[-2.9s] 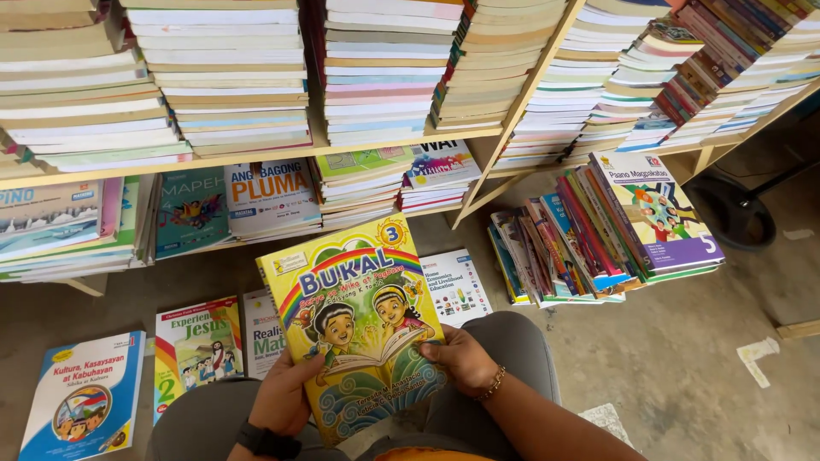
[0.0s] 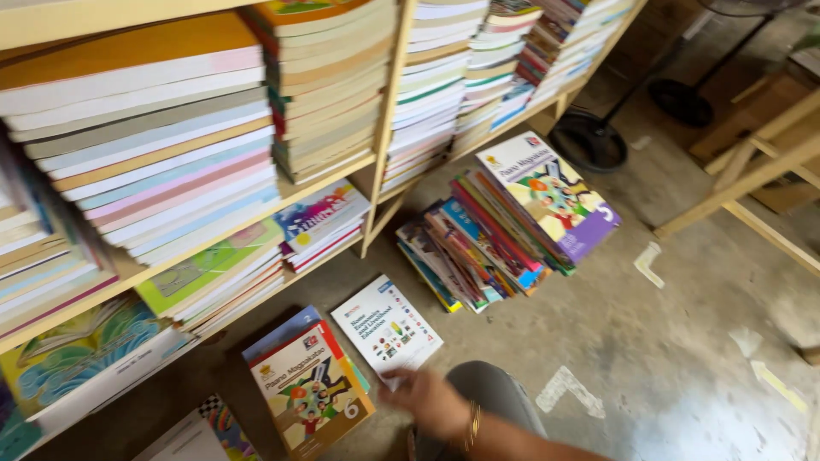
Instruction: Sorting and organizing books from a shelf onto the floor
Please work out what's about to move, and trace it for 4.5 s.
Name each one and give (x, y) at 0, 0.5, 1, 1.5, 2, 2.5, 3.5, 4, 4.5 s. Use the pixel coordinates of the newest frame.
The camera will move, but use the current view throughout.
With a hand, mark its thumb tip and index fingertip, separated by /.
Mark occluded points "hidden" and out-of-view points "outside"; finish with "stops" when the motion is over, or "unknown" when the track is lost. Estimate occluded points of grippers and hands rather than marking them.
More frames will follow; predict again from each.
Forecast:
purple and white Paano Magpakatao 5 book: (548, 196) (542, 189) (527, 281) outside outside (304, 391) (312, 399) stops
dark Pinagyamang Pluma book: hidden hidden (546, 200) (546, 200) (546, 200) (546, 200) (538, 185) (553, 204) (544, 217)
right hand: (388, 397)/(392, 381) (534, 243)/(552, 222) (495, 312)/(501, 289) outside (363, 440)/(348, 423) (367, 372)/(370, 351) (534, 244)/(559, 222) (534, 264)/(549, 250) (561, 262)/(556, 262)

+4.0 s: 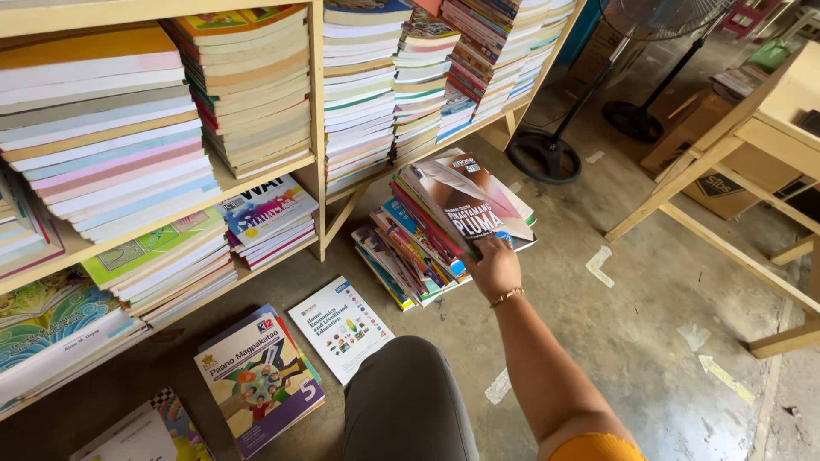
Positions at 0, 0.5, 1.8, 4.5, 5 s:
dark Pinagyamang Pluma book: (470, 201) (471, 215) outside (41, 305) (41, 305)
orange and white Kultura book: hidden (475, 214) (475, 214) (475, 188) (403, 214)
right hand: (461, 257)/(475, 245) (492, 257)/(488, 258) outside (475, 240)/(484, 230) (448, 225)/(454, 229)

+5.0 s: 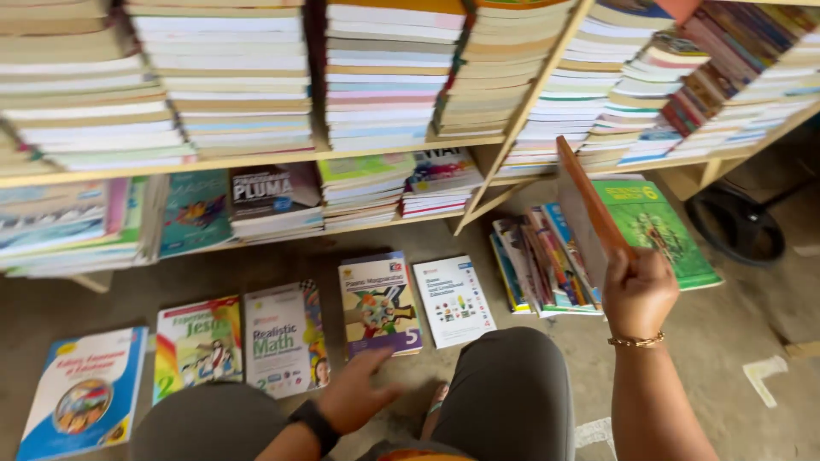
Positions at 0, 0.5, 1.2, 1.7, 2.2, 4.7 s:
orange and white Kultura book: (592, 224) (301, 289) (255, 323) (240, 350) (212, 355) hidden
green Science Watch 6 book: (656, 233) (656, 233) (656, 233) (656, 233) (656, 233) (628, 245)
left hand: (397, 389)/(389, 352) (372, 337)/(335, 282) (213, 343)/(211, 327) (197, 383)/(200, 351) (184, 413)/(190, 389) (317, 355)/(318, 337)
right hand: (622, 253)/(628, 260) (363, 304)/(369, 299) (379, 311)/(373, 310) (364, 334)/(360, 330) (354, 293)/(342, 289) (611, 278)/(620, 265)

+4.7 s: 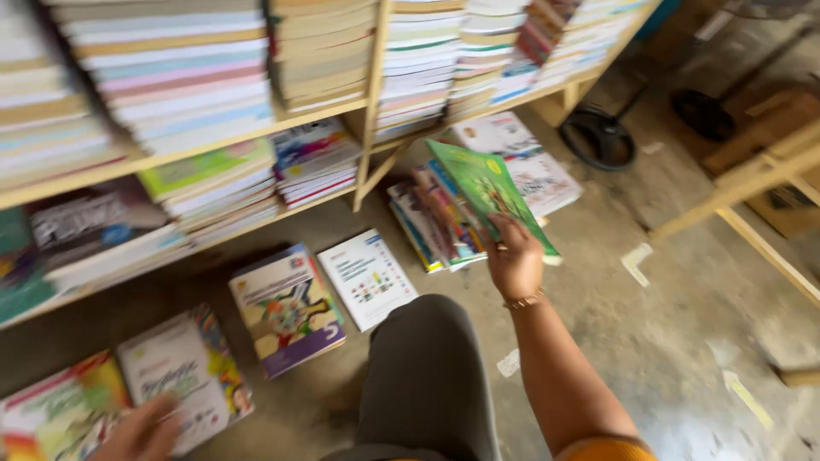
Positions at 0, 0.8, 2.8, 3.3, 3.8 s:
green Science Watch 6 book: (492, 199) (179, 447) (269, 325) (244, 335) (236, 336)
left hand: (198, 426)/(197, 402) outside/(188, 444) unknown
right hand: (485, 236)/(490, 221) (276, 404)/(277, 382) (323, 316)/(334, 306) (303, 331)/(315, 317) (286, 372)/(279, 362)

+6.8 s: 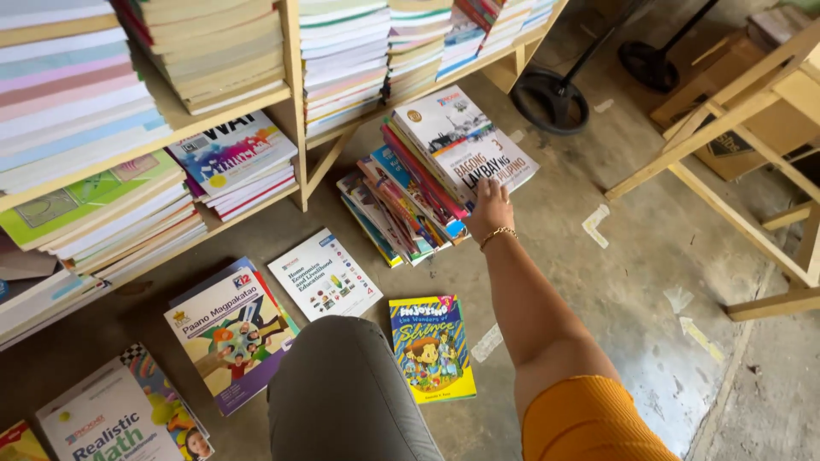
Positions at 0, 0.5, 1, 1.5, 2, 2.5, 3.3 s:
white Bagong Lakbay ng Lahing Pilipino 3 book: (466, 143) (462, 155) (484, 158) (463, 165) (216, 346) outside outside
right hand: (465, 217)/(485, 177) (459, 225)/(487, 204) (508, 199)/(499, 203) (485, 199)/(477, 196) (311, 379)/(298, 362) outside (204, 437)/(195, 405)

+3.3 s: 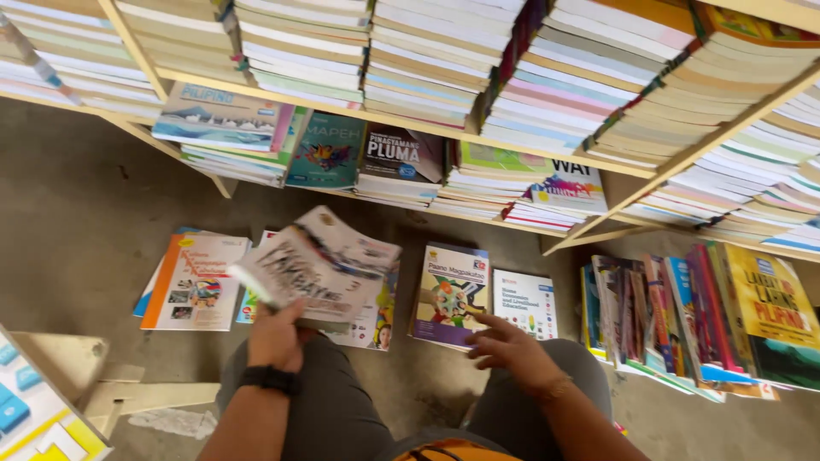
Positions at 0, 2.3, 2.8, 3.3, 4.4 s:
white Bagong Lakbay ng Lahing Pilipino 3 book: (318, 271) hidden hidden (206, 288) (206, 288)
yellow and dark green Lakbay ng Lahing Pilipino book: (775, 314) (792, 307) (784, 325) (797, 338) (456, 330)
right hand: (479, 338)/(471, 315) (736, 361)/(739, 359) (779, 379)/(744, 378) (751, 369)/(744, 378) (515, 380)/(497, 344)

